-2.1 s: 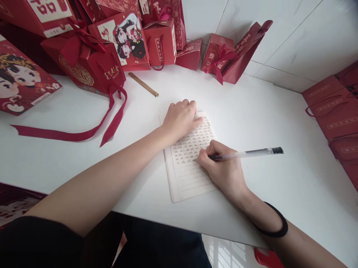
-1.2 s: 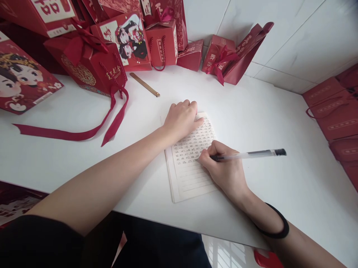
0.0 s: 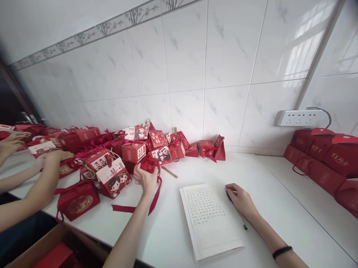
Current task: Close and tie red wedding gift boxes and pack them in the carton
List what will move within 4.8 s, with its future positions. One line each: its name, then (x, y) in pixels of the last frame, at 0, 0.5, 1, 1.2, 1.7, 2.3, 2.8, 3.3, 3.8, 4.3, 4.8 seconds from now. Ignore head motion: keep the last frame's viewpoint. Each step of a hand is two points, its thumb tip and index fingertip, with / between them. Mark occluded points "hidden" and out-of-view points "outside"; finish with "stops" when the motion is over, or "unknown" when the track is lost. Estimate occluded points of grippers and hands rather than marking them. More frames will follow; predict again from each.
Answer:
red gift box with gold emblem and ribbon bow: (148, 166) (148, 168) (214, 168) (222, 175) (221, 182) (222, 182) (223, 183) (223, 181) (222, 180) (222, 181) (223, 183)
left hand: (156, 168)/(142, 163) (153, 174)/(140, 166) (216, 185)/(200, 167) (220, 193)/(210, 176) (209, 179)/(207, 182) (217, 190)/(214, 194) (217, 192)/(215, 196) (219, 190)/(216, 194) (211, 180)/(210, 175) (219, 178)/(221, 179) (220, 179)/(222, 180)
right hand: (228, 190)/(225, 189) (229, 189)/(225, 189) (218, 195)/(234, 169) (224, 191)/(238, 166) (231, 200)/(229, 170) (236, 177)/(234, 184) (239, 176)/(238, 182) (234, 182)/(236, 178) (223, 191)/(219, 190) (224, 194)/(219, 191) (218, 201)/(210, 199)

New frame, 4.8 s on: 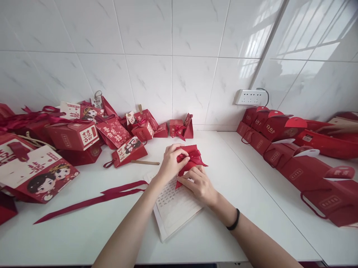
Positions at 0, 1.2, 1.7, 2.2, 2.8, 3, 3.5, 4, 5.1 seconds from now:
left hand: (186, 157)/(188, 158) (187, 157)/(186, 158) (185, 155)/(183, 155) (183, 153)/(180, 158) (180, 153)/(178, 162) (180, 152)/(178, 161) (182, 152)/(178, 162) (184, 152)/(180, 160) (191, 153)/(186, 145)
right hand: (183, 179)/(176, 178) (201, 164)/(210, 170) (199, 156)/(203, 163) (202, 153)/(206, 164) (204, 151)/(205, 162) (205, 151)/(206, 162) (209, 152)/(209, 154) (186, 167)/(184, 164) (188, 168)/(186, 171)

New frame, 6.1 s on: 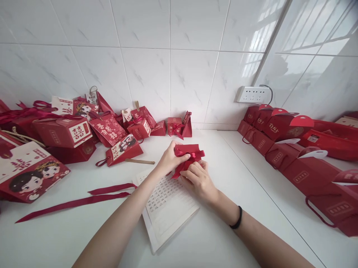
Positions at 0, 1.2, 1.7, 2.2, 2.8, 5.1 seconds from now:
left hand: (190, 155)/(182, 148) (190, 153)/(183, 148) (192, 156)/(185, 150) (186, 156)/(182, 160) (182, 155)/(181, 160) unknown
right hand: (182, 172)/(182, 177) (200, 159)/(209, 169) (202, 156)/(209, 165) (199, 156)/(207, 164) (200, 156)/(206, 165) unknown

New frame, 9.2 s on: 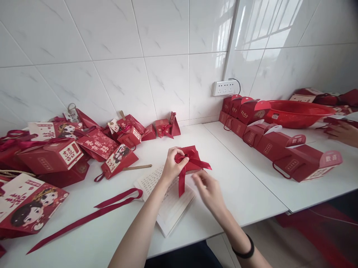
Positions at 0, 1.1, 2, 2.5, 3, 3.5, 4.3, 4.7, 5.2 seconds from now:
left hand: (186, 157)/(184, 156) (187, 158)/(186, 159) (180, 153)/(179, 159) (178, 154)/(179, 160) (177, 152)/(179, 158) (176, 153)/(179, 161) (183, 154)/(179, 158) (191, 164)/(193, 167) (193, 166)/(197, 170)
right hand: (194, 173)/(194, 181) (205, 175)/(206, 180) (194, 151)/(199, 158) (197, 152)/(200, 160) (197, 152)/(202, 160) (197, 154)/(203, 162) (190, 172)/(199, 143) (190, 171)/(203, 144) (190, 172)/(205, 145)

